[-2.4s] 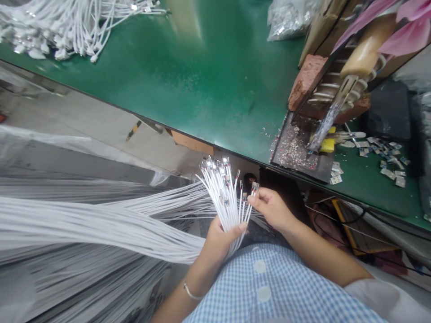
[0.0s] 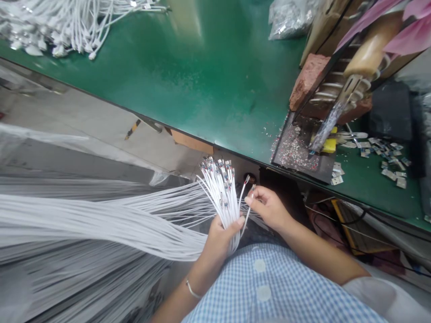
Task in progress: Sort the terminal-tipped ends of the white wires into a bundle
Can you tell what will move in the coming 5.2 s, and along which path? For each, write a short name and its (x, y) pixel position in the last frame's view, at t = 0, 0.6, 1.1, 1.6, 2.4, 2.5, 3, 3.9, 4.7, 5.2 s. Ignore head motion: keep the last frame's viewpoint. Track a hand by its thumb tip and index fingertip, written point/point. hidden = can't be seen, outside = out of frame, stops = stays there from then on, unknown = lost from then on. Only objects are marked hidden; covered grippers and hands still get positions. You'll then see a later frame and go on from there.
left hand: (243, 218)/(240, 214) (241, 216)/(237, 209) (246, 222)/(243, 220) (248, 225)/(246, 220) (247, 222)/(245, 220) (248, 223)/(246, 220) (243, 221)/(240, 212) (246, 221)/(242, 221) (245, 221)/(242, 210) (247, 222)/(244, 217)
right hand: (244, 199)/(253, 204) (247, 198)/(255, 211) (245, 194)/(250, 202) (248, 190)/(252, 198) (247, 194)/(252, 199) (247, 195)/(250, 200) (245, 199)/(254, 203) (244, 199)/(249, 200) (247, 196)/(254, 202) (244, 199)/(248, 201)

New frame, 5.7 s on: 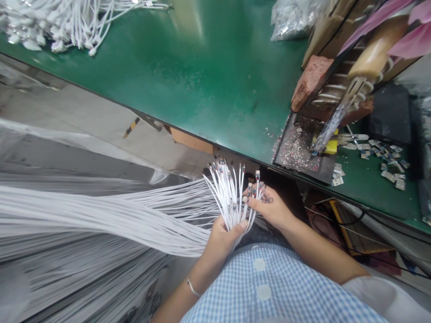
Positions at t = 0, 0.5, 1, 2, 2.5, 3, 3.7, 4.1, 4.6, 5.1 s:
bundle of white wires with metal terminals: (230, 205) (229, 204) (228, 203) (215, 204) (214, 204) (226, 204) (232, 207) (229, 208) stops
left hand: (247, 221)/(244, 211) (245, 218)/(242, 217) (245, 219)/(242, 212) (227, 216)/(227, 227) (225, 216)/(233, 215) (239, 216)/(242, 210) (248, 221)/(249, 218) (248, 220)/(247, 216) stops
right hand: (244, 200)/(246, 196) (245, 199)/(247, 201) (242, 206)/(248, 206) (249, 201)/(247, 201) (243, 212)/(245, 215) (246, 204)/(248, 209) (246, 200)/(253, 206) (243, 208)/(254, 211) (247, 200)/(254, 203) (249, 199)/(253, 206)

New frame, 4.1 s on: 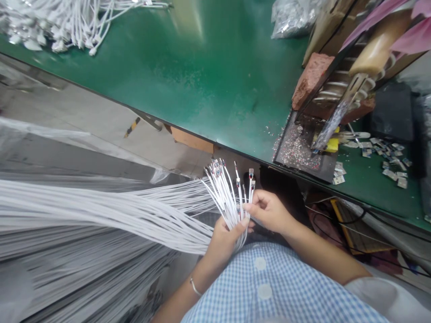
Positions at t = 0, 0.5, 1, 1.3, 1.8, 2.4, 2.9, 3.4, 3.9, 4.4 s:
right hand: (243, 207)/(255, 210) (248, 199)/(255, 202) (249, 198)/(253, 204) (248, 193)/(254, 198) (247, 199)/(256, 202) (248, 202)/(253, 208) (247, 206)/(256, 209) (244, 211)/(249, 213) (250, 199)/(248, 189) (243, 213)/(247, 217)

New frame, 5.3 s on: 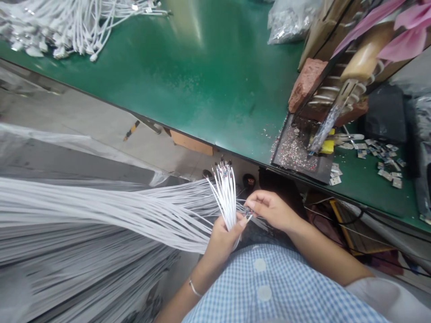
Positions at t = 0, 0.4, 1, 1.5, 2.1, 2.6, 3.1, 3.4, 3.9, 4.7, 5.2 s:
bundle of white wires with metal terminals: (228, 207) (226, 206) (241, 211) (234, 211) (228, 210) (227, 210) (228, 210) (228, 210) (233, 211) (233, 211) (228, 210)
left hand: (245, 219)/(243, 223) (241, 227)/(244, 222) (256, 226)/(256, 238) (249, 221)/(250, 222) (243, 217)/(245, 224) (245, 217)/(247, 220) (245, 217)/(246, 215) (245, 218)/(246, 216) (249, 220)/(250, 210) (246, 218)/(248, 222) (243, 216)/(246, 224)
right hand: (247, 203)/(248, 210) (251, 206)/(247, 206) (245, 220)/(241, 204) (254, 200)/(257, 209) (247, 209)/(256, 213) (245, 209)/(250, 218) (242, 213)/(250, 215) (242, 213)/(251, 214) (243, 211)/(250, 211) (242, 210)/(251, 214) (243, 211)/(254, 214)

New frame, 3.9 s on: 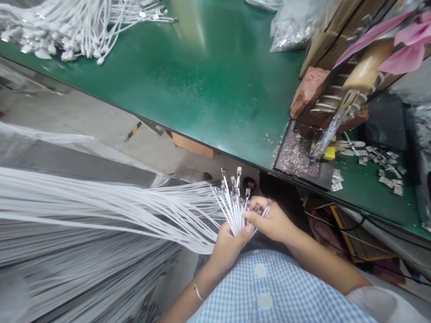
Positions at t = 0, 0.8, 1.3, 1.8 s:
left hand: (250, 225)/(251, 215) (247, 222)/(249, 226) (244, 220)/(247, 229) (246, 221)/(251, 233)

